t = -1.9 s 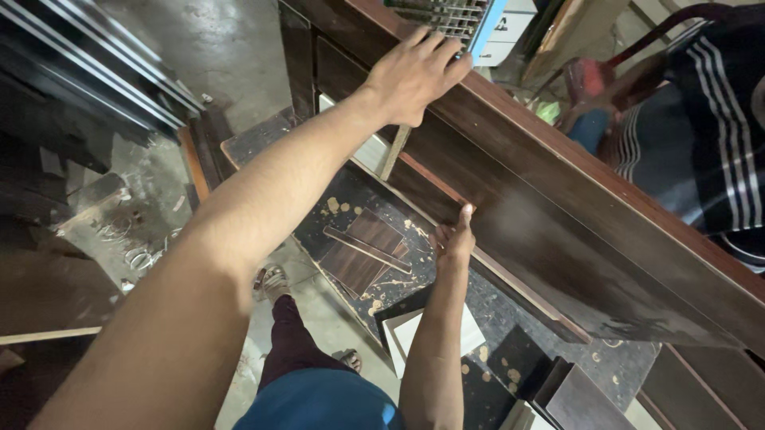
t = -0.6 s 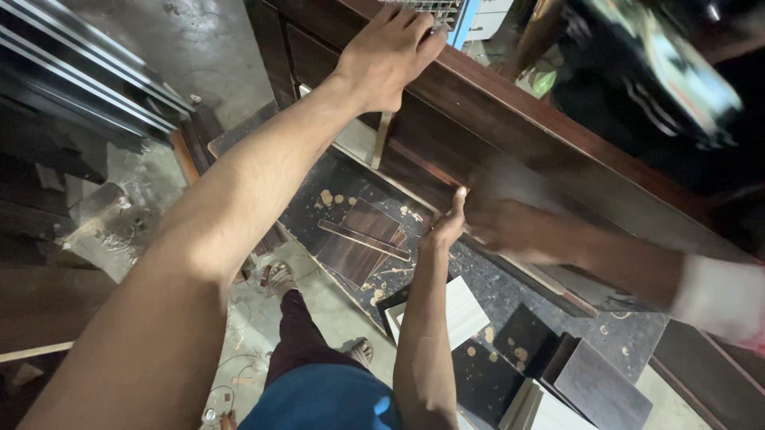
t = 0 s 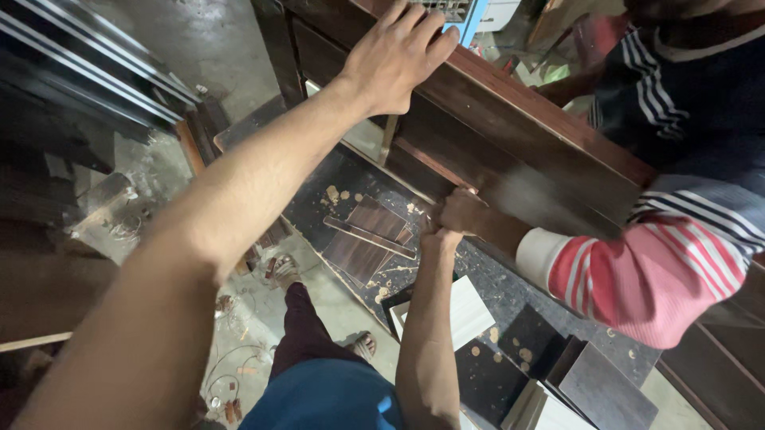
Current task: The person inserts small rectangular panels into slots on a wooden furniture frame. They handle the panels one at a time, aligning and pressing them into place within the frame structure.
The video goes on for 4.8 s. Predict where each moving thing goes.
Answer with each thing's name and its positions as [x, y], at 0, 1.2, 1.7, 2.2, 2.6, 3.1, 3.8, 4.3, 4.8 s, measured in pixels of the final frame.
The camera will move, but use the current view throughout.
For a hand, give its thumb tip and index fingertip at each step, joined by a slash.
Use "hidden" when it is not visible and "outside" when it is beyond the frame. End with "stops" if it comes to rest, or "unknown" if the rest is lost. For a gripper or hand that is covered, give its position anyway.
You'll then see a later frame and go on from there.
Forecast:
thin wooden spacer strip: [369, 238] [369, 238] [369, 238] [369, 238] [345, 228] [386, 186] [440, 180] [438, 176] [436, 173]
left hand: [401, 81]/[451, 26] [469, 106]/[450, 41] unknown
right hand: [468, 206]/[455, 199] [465, 207]/[458, 202] [464, 206]/[450, 199] [465, 205]/[451, 200] [363, 235]/[373, 231] [394, 204]/[395, 201] [440, 200]/[437, 184] [461, 229]/[467, 224] outside

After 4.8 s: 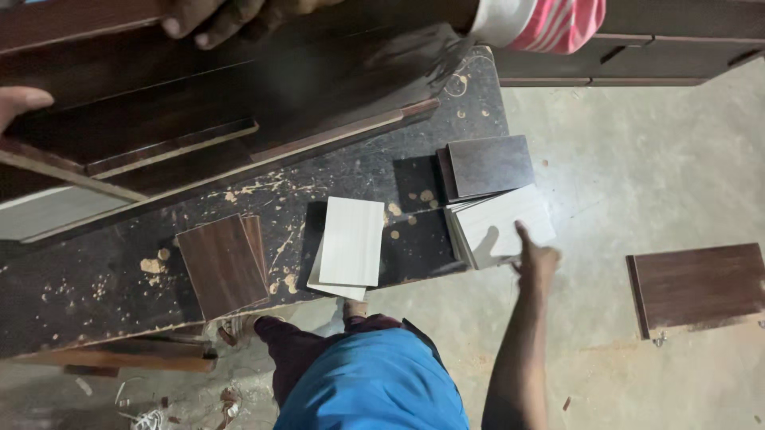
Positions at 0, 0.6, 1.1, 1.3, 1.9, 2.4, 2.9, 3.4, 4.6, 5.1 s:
white rectangular wood panel: [503, 225] [512, 217] [381, 189] [268, 171] [57, 184] [37, 172] [82, 156] [72, 169] [84, 161] [105, 146]
left hand: [83, 178]/[46, 175] [29, 118]/outside outside outside outside [8, 154]/outside outside outside [16, 140]/[77, 172] [19, 150]/[57, 158]
right hand: [517, 225]/[533, 249] [519, 227]/[514, 243] [369, 207]/[352, 193] [287, 189]/[289, 163] [51, 166]/[45, 164] [15, 165]/outside [107, 107]/outside [120, 122]/[38, 25] [94, 118]/outside [194, 85]/[141, 55]

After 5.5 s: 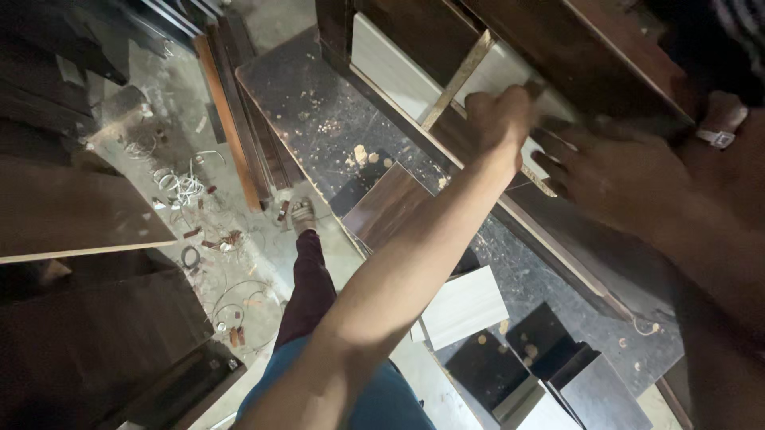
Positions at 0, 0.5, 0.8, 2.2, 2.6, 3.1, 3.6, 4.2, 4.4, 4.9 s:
white rectangular wood panel: [514, 90] [527, 88] [530, 83] [567, 77] [578, 71] [574, 72] stops
left hand: [524, 96]/[522, 109] [527, 70]/[524, 85] [530, 75]/[510, 81] [570, 67]/[551, 84] [571, 60]/[547, 81] [569, 59]/[540, 76] [567, 61]/[540, 80] [568, 56]/[523, 68] [566, 54]/[516, 67] [564, 65]/[528, 76]
right hand: [638, 112]/[579, 115] [515, 119]/[509, 110] [520, 114]/[505, 113] [595, 72]/[580, 82] [600, 74]/[590, 81] [573, 83]/[570, 80] [573, 69]/[563, 73] [561, 84]/[563, 77] [552, 93]/[556, 82] [594, 68]/[597, 74]

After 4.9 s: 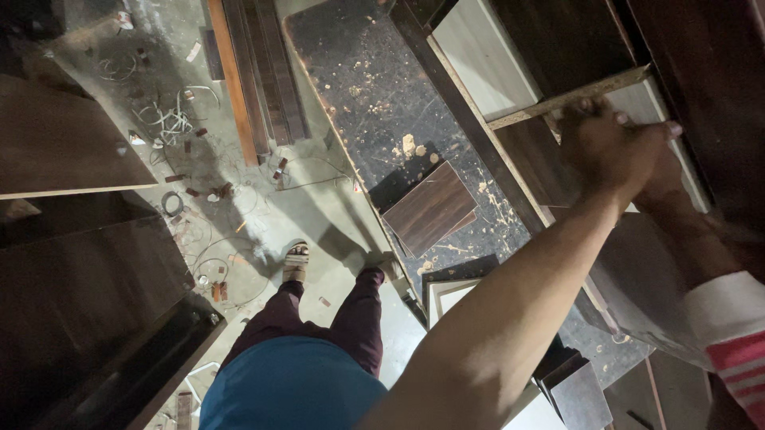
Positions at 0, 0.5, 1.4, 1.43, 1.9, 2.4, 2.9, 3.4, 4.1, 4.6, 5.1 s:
thin wooden spacer strip: [569, 98] [569, 98] [569, 98] [569, 98] [569, 98] [569, 98] [625, 61] [609, 58] [499, 165] [518, 242] [539, 275]
white rectangular wood panel: [655, 119] [660, 115] [662, 120] [665, 120] [641, 133] [635, 142] [650, 146] [640, 150] [634, 153] [648, 162] [650, 164]
left hand: [677, 124]/[628, 122] [683, 121]/[588, 104] [684, 124]/[595, 97] [685, 123]/[597, 97] [657, 96]/[628, 97] [641, 105]/[584, 113] [636, 62]/[622, 37] [623, 48]/[617, 45] [476, 157]/[471, 153] [487, 214]/[481, 219] [584, 175]/[561, 159]
right hand: [665, 120]/[658, 123] [667, 120]/[651, 125] [692, 125]/[668, 128] [693, 125]/[673, 127] [693, 186]/outside [682, 194]/outside [687, 191]/outside [674, 198]/outside [683, 199]/outside [682, 203]/outside [691, 212]/outside

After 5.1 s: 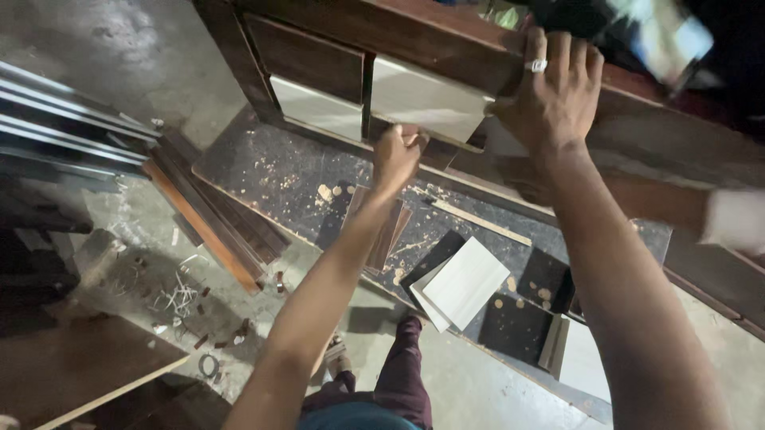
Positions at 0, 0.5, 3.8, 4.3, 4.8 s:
thin wooden spacer strip: [440, 136] [440, 136] [440, 136] [443, 147] [421, 167]
white rectangular wood panel: [428, 102] [416, 101] [454, 105] stops
left hand: [429, 132]/[412, 133] [449, 95]/[444, 129] [417, 62]/[402, 53] [505, 30]/[477, 40] [504, 26]/[493, 27]
right hand: [497, 104]/[542, 36] [484, 107]/[530, 32] [484, 89]/[519, 43] [489, 152]/[473, 167] [456, 191]/[437, 197]

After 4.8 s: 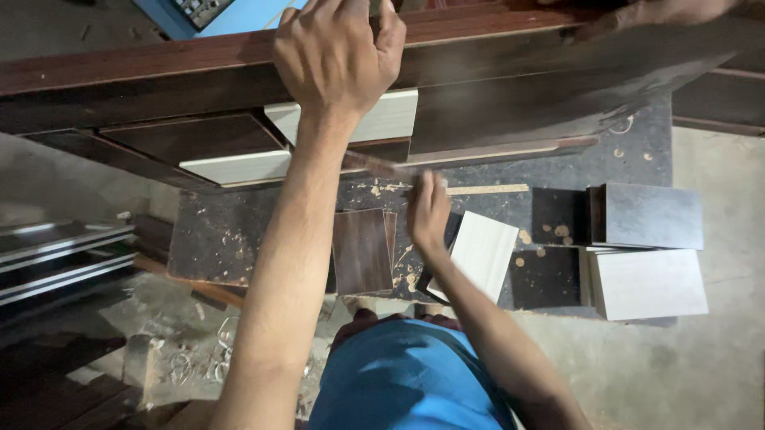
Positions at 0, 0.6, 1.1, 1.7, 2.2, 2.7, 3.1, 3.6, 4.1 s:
thin wooden spacer strip: [382, 167] [469, 204] [450, 125] [443, 116] [440, 115] [437, 118] [449, 113] [435, 110] [434, 113]
white rectangular wood panel: [651, 284] [651, 284] [651, 284] [651, 284] [651, 284] [651, 284] [651, 284] [636, 262] [522, 120]
left hand: outside/[371, 4] [380, 8]/[366, 24] [444, 83]/[423, 1] [447, 84]/outside [416, 100]/[364, 15] [432, 97]/[376, 13] [426, 91]/[411, 27] [410, 90]/outside [426, 88]/outside
right hand: [429, 176]/[414, 189] [512, 181]/[517, 191] [461, 96]/[471, 99] [461, 117]/[455, 94] [527, 182]/[527, 174] [614, 227]/[617, 183] [628, 249]/[623, 208] [641, 301]/[638, 231] [541, 109]/[539, 127]

